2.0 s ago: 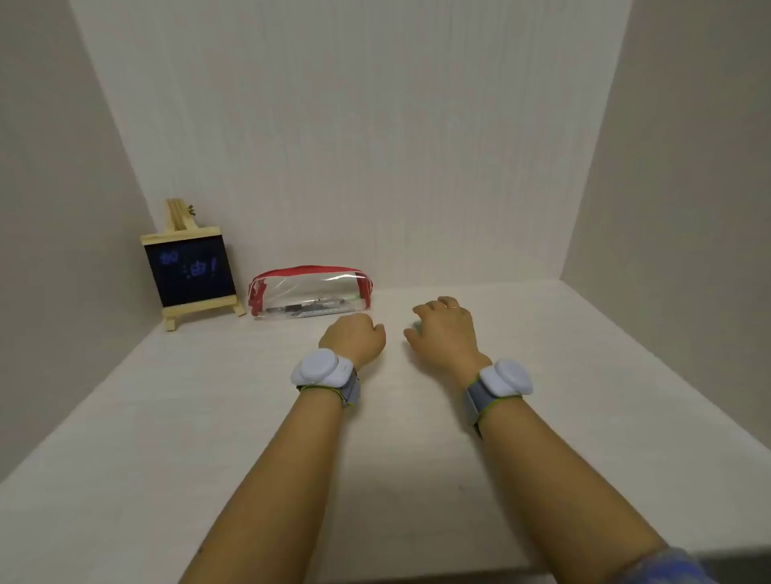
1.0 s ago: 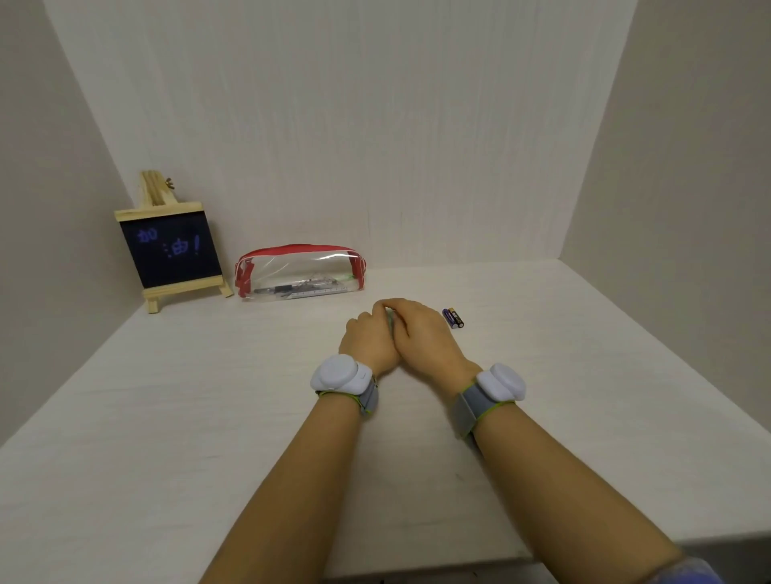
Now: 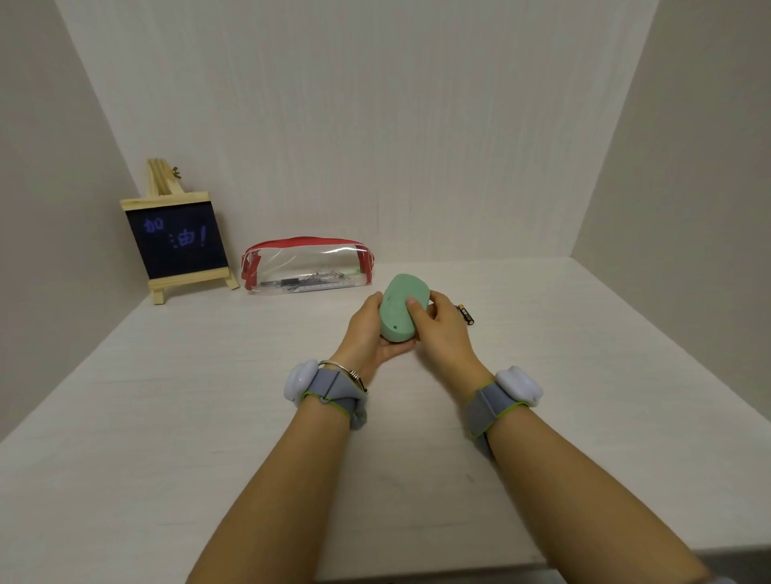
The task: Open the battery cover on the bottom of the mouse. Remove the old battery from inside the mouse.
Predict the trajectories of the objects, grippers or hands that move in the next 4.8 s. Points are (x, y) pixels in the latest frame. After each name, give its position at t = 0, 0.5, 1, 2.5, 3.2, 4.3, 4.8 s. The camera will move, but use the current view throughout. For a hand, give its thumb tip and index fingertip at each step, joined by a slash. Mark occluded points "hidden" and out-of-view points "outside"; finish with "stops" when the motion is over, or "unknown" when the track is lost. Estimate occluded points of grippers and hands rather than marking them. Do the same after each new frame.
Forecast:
mint green wireless mouse: (404, 307) (409, 310) (404, 311) (407, 303) (398, 306) (375, 296) (389, 295)
mint green battery cover: (416, 308) (414, 307) (395, 316) (407, 318) (400, 319) hidden (397, 363)
left hand: (384, 298)/(405, 301) (392, 306)/(404, 306) (385, 303)/(399, 309) (404, 298)/(399, 295) (402, 301)/(397, 288) (354, 293)/(371, 293) (381, 299)/(377, 280)
right hand: (411, 298)/(415, 294) (408, 300)/(424, 287) (398, 312)/(423, 291) (408, 311)/(419, 317) (408, 306)/(410, 324) (383, 347)/(388, 347) (407, 294)/(418, 277)

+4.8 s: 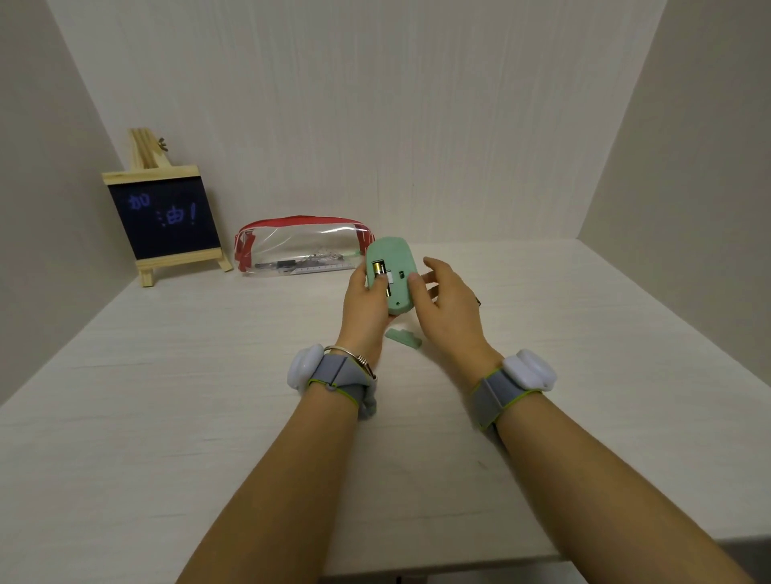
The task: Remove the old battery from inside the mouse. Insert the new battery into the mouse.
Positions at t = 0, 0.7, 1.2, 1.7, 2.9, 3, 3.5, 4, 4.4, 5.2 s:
mint green wireless mouse: (392, 275) (429, 276) (430, 280) (427, 282) (377, 278) (370, 279) (364, 274) (365, 277) (364, 271) (389, 277)
mint green battery cover: (404, 337) (404, 337) (404, 337) (404, 337) (404, 337) (404, 337) (404, 337) (404, 337) (384, 327) (400, 327)
black and gold battery: (381, 273) (405, 284) (424, 291) (423, 291) (400, 310) (400, 311) (387, 348) (398, 354) stops
left hand: (384, 278)/(379, 259) (420, 296)/(412, 254) (422, 299)/(414, 253) (417, 307)/(406, 257) (395, 299)/(372, 276) (381, 297)/(362, 277) (378, 287)/(359, 273) (378, 290)/(359, 275) (376, 287)/(357, 271) (378, 278)/(380, 279)
right hand: (412, 272)/(423, 256) (422, 275)/(437, 254) (427, 286)/(437, 263) (427, 285)/(433, 260) (396, 318)/(388, 309) (391, 322)/(389, 306) (380, 347)/(377, 338) (393, 327)/(390, 331) (401, 320)/(398, 331) (390, 288)/(403, 261)

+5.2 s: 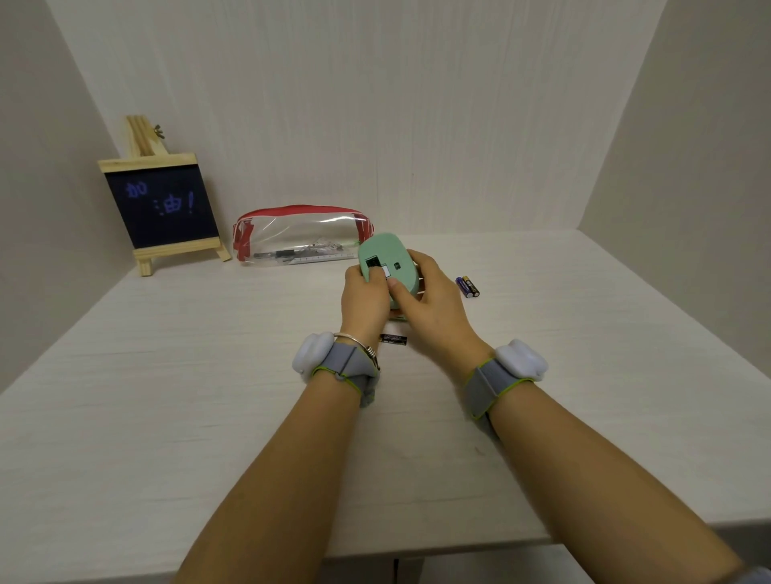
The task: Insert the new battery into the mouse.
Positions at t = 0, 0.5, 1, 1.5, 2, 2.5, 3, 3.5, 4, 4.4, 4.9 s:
mint green wireless mouse: (388, 266) (395, 267) (394, 266) (393, 266) (401, 269) (415, 267) (424, 268) (424, 265) (403, 265) (378, 271) (386, 256)
black and gold battery: hidden hidden (396, 277) (407, 268) (415, 272) (423, 277) (431, 282) (429, 277) hidden hidden hidden
left hand: (377, 267)/(379, 269) (383, 270)/(383, 255) (398, 275)/(379, 274) (407, 276)/(382, 273) (411, 271)/(385, 270) (417, 284)/(399, 261) (424, 288)/(412, 253) (427, 287)/(414, 249) (386, 275)/(361, 238) (364, 258)/(382, 251) (348, 277)/(376, 260)
right hand: (389, 277)/(402, 250) (396, 276)/(398, 254) (406, 267)/(433, 239) (405, 277)/(414, 257) (411, 269)/(411, 257) (426, 272)/(426, 258) (432, 275)/(425, 258) (433, 270)/(422, 262) (417, 252)/(425, 265) (381, 290)/(388, 251) (387, 270)/(403, 246)

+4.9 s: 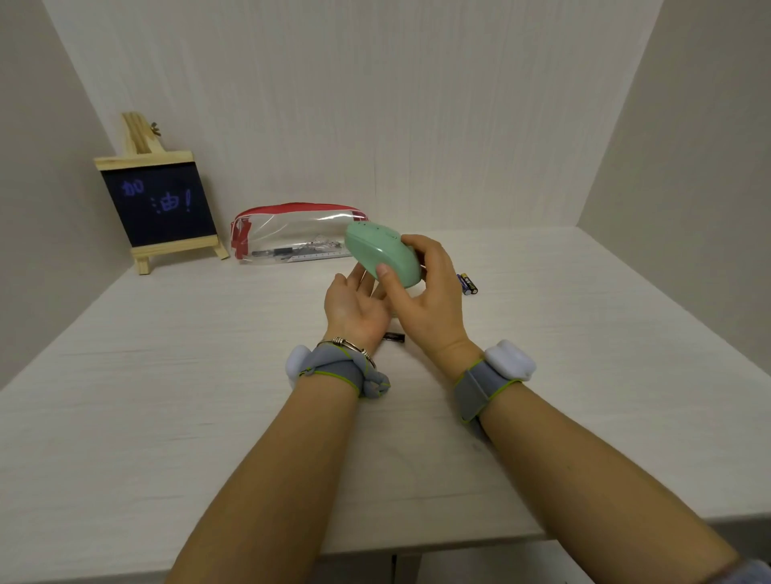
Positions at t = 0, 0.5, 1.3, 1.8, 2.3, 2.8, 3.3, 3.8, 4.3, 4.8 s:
mint green wireless mouse: (383, 253) (371, 276) (372, 275) (372, 272) (379, 268) (411, 253) (426, 254) (419, 259) stops
black and gold battery: hidden hidden hidden hidden hidden hidden (401, 310) (407, 323) stops
left hand: (345, 274)/(374, 258) (370, 260)/(380, 248) (369, 257)/(380, 248) (370, 253)/(379, 250) (373, 257)/(385, 251) (375, 278)/(377, 250) (393, 308)/(415, 295) (399, 323)/(418, 321) (403, 322)/(418, 323) (413, 323)/(417, 320)
right hand: (384, 267)/(400, 243) (369, 286)/(383, 260) (371, 282)/(384, 258) (372, 279)/(384, 256) (379, 275)/(392, 254) (416, 255)/(427, 244) (436, 251)/(445, 249) (429, 254)/(438, 251) stops

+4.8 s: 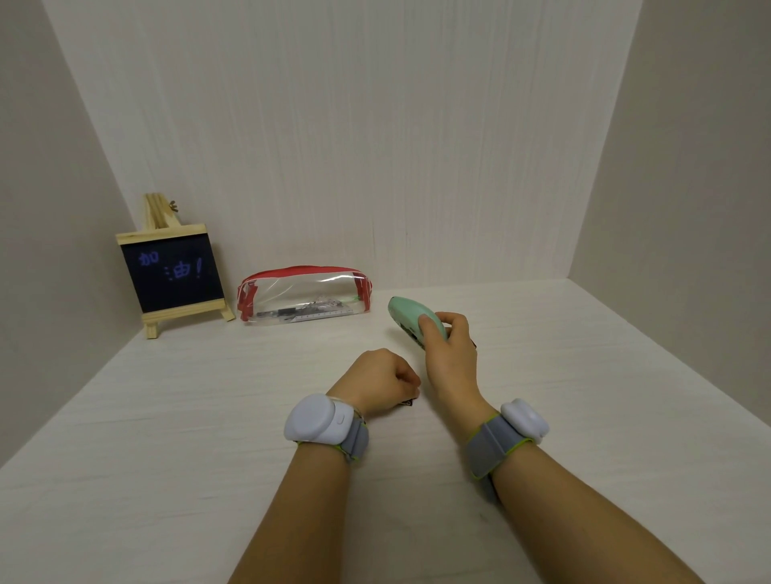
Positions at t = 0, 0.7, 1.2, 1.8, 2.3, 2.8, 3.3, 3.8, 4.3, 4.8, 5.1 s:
mint green wireless mouse: (417, 320) (407, 322) (397, 324) (396, 324) (394, 323) (399, 316) (397, 303) (397, 310) (405, 314) stops
blue and gold battery: hidden hidden hidden hidden hidden (433, 347) (429, 317) (412, 317) (406, 327) stops
left hand: (414, 383)/(418, 378) (403, 328)/(382, 301) (396, 332)/(379, 299) (398, 332)/(373, 298) (394, 335)/(371, 297) (400, 339)/(376, 294) (399, 327)/(377, 289) (399, 342)/(380, 292) (408, 347)/(390, 299) (413, 351)/(398, 301) (406, 344)/(394, 306)
right hand: (427, 315)/(433, 314) (439, 304)/(418, 320) (431, 312)/(418, 346) (436, 352)/(449, 342) (444, 353)/(439, 353) (447, 357)/(434, 343) (426, 322)/(423, 304) (412, 317)/(410, 307) (408, 318)/(407, 311) (410, 318)/(404, 311) (404, 324)/(402, 312)

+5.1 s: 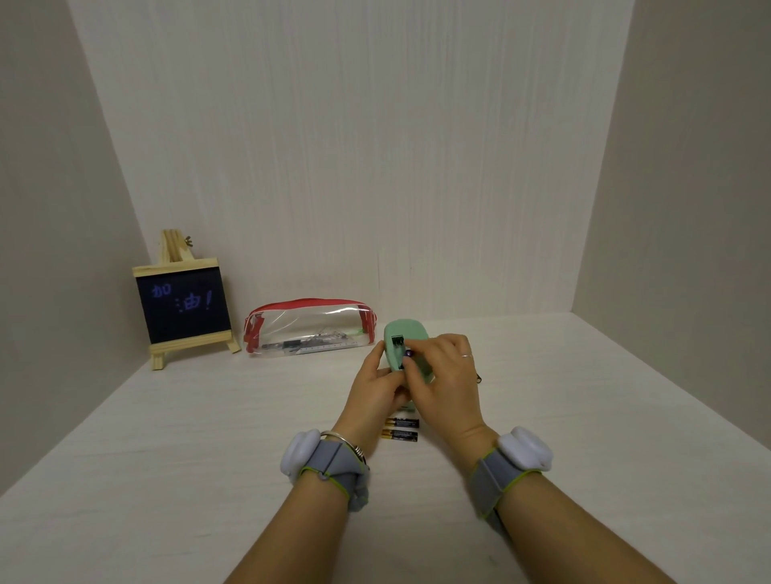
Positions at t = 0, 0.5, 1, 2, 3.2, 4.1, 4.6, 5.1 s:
mint green wireless mouse: (407, 349) (409, 349) (409, 348) (408, 351) (409, 355) (407, 355) (389, 361) (390, 362)
blue and gold battery: (408, 354) (404, 354) (402, 350) (398, 354) (399, 359) (397, 357) (390, 373) (399, 372)
left hand: (410, 375)/(398, 337) (412, 376)/(396, 338) (411, 376)/(393, 335) (396, 362)/(396, 335) (403, 367)/(396, 343) (399, 364)/(397, 347) (392, 363)/(367, 333) (394, 371)/(373, 355)
right hand: (408, 355)/(406, 343) (409, 358)/(408, 352) (408, 356)/(404, 351) (398, 368)/(426, 315) (399, 372)/(421, 318) (401, 369)/(421, 314) (430, 352)/(435, 329) (441, 385)/(454, 388)

